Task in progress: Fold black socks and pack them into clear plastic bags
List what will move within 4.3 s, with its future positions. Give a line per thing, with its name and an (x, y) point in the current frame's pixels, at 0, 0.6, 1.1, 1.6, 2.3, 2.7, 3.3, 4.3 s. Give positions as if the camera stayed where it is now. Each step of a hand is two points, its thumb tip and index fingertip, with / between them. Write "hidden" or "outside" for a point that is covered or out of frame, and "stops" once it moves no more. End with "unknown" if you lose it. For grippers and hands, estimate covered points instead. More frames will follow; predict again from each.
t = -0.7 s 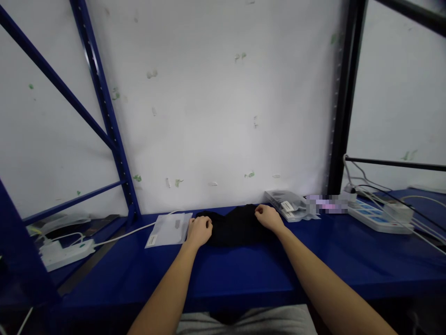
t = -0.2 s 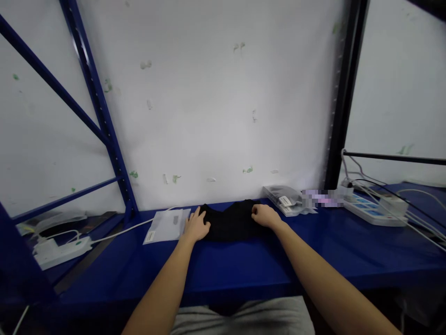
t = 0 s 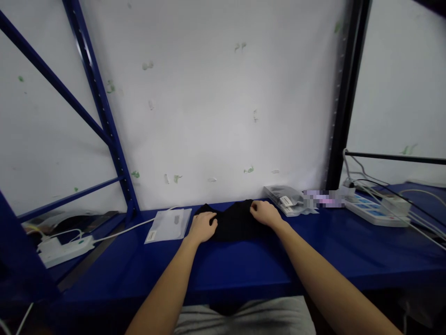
clear plastic bag with label: (283, 195) (283, 195) (283, 195) (283, 195) (273, 195) (224, 202) (229, 230) (225, 235)
black sock: (282, 194) (282, 194) (283, 193) (283, 193) (274, 194) (223, 202) (226, 224) (225, 230)
left hand: (216, 221)/(216, 214) (217, 226)/(216, 219) (217, 226)/(215, 220) (218, 226)/(216, 219) (218, 225)/(217, 218) (220, 209)/(220, 204) (218, 210)/(221, 211) (218, 210)/(217, 208)
right hand: (252, 211)/(253, 208) (265, 198)/(267, 198) (277, 197)/(275, 198) (275, 197)/(273, 198) (268, 193)/(266, 193) (239, 214)/(240, 215) (241, 204)/(237, 208) (238, 211)/(240, 215)

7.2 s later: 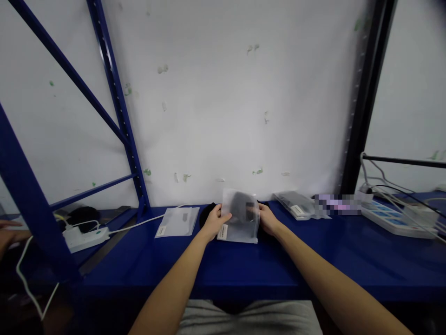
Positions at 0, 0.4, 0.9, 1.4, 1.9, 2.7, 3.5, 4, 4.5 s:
clear plastic bag with label: (239, 217) (226, 210) (188, 215) (181, 217) (178, 216) stops
black sock: (242, 212) (249, 214) (249, 213) (247, 213) (246, 213) (230, 214) (238, 215) (237, 219) (234, 220)
left hand: (232, 213)/(229, 206) (212, 202)/(211, 200) (193, 207)/(188, 200) (205, 212)/(203, 208) (200, 208)/(196, 204) (224, 208)/(225, 208) (211, 207)/(208, 205) (221, 217)/(218, 210) (203, 210)/(200, 205)
right hand: (246, 207)/(244, 207) (250, 203)/(247, 204) (250, 204)/(248, 204) (248, 204)/(246, 204) (248, 205)/(246, 204) (247, 205)/(244, 200) (261, 201)/(261, 199) (252, 216)/(253, 212) (253, 214)/(254, 211)

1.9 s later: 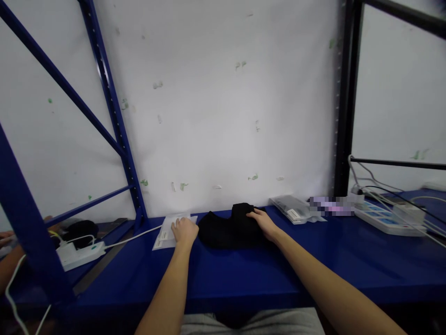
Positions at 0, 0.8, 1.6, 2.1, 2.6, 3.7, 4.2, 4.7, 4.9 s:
black sock: (245, 221) (229, 222) (237, 222) (236, 226) (233, 227) (232, 226) (235, 229) stops
left hand: (199, 217)/(195, 214) (222, 216)/(223, 216) (210, 216)/(207, 213) (220, 225)/(217, 219) (202, 219)/(198, 214) (210, 227)/(208, 217) (220, 230)/(218, 224) (223, 232)/(222, 226) (217, 227)/(215, 222)
right hand: (246, 212)/(244, 211) (245, 212)/(242, 207) (258, 207)/(259, 205) (251, 223)/(251, 218) (252, 221)/(252, 217) (251, 227)/(252, 222) (252, 220)/(253, 214) (241, 220)/(239, 210) (250, 224)/(251, 220)

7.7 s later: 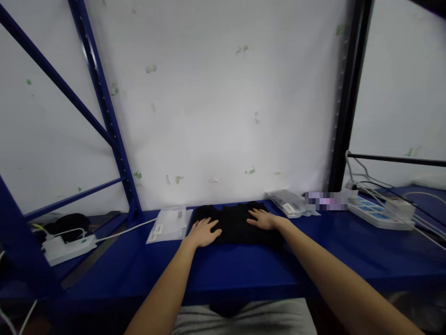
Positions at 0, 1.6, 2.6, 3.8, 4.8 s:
clear plastic bag with label: (289, 203) (278, 194) (217, 219) (219, 238) (222, 234)
black sock: (287, 200) (274, 192) (213, 216) (220, 232) (220, 229)
left hand: (222, 231)/(218, 222) (223, 222)/(225, 218) (206, 203)/(195, 197) (214, 211)/(212, 208) (210, 209)/(208, 206)
right hand: (250, 222)/(250, 215) (272, 198)/(275, 184) (241, 212)/(241, 215) (235, 228)/(240, 232) (233, 225)/(228, 224)

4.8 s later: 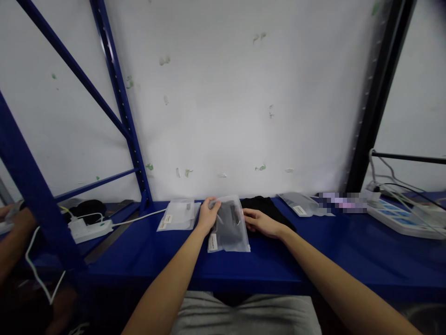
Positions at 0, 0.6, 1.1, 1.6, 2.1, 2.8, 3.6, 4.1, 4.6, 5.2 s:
clear plastic bag with label: (229, 225) (236, 225) (235, 211) (209, 202) (182, 212) (179, 214) stops
black sock: (228, 221) (234, 220) (238, 209) (246, 207) (246, 207) (246, 206) (252, 203) (251, 206) (240, 215) (240, 210)
left hand: (218, 201)/(217, 198) (231, 208)/(216, 191) (228, 208)/(220, 194) (198, 198)/(195, 189) (184, 204)/(179, 198) (196, 210)/(191, 206) (220, 214)/(219, 208) (234, 216)/(236, 212) (234, 215)/(232, 212) (219, 203)/(217, 200)
right hand: (242, 217)/(236, 217) (240, 224)/(235, 221) (248, 208)/(244, 204) (254, 204)/(251, 202) (252, 205)/(249, 203) (255, 205)/(252, 203) (259, 209)/(260, 187) (257, 209)/(254, 190) (244, 213)/(235, 205) (259, 198)/(257, 197)

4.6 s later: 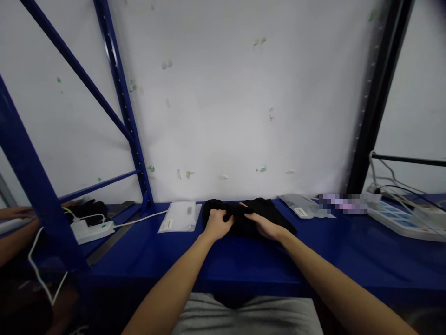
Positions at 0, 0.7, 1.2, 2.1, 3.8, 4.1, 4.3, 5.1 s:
left hand: (235, 216)/(233, 214) (220, 205)/(218, 201) (224, 214)/(224, 202) unknown
right hand: (245, 214)/(236, 207) (259, 199)/(258, 199) (258, 206)/(263, 200) (269, 205)/(272, 202) (269, 208)/(267, 207) (266, 210)/(264, 208) (265, 209)/(266, 208) (278, 218)/(268, 212)

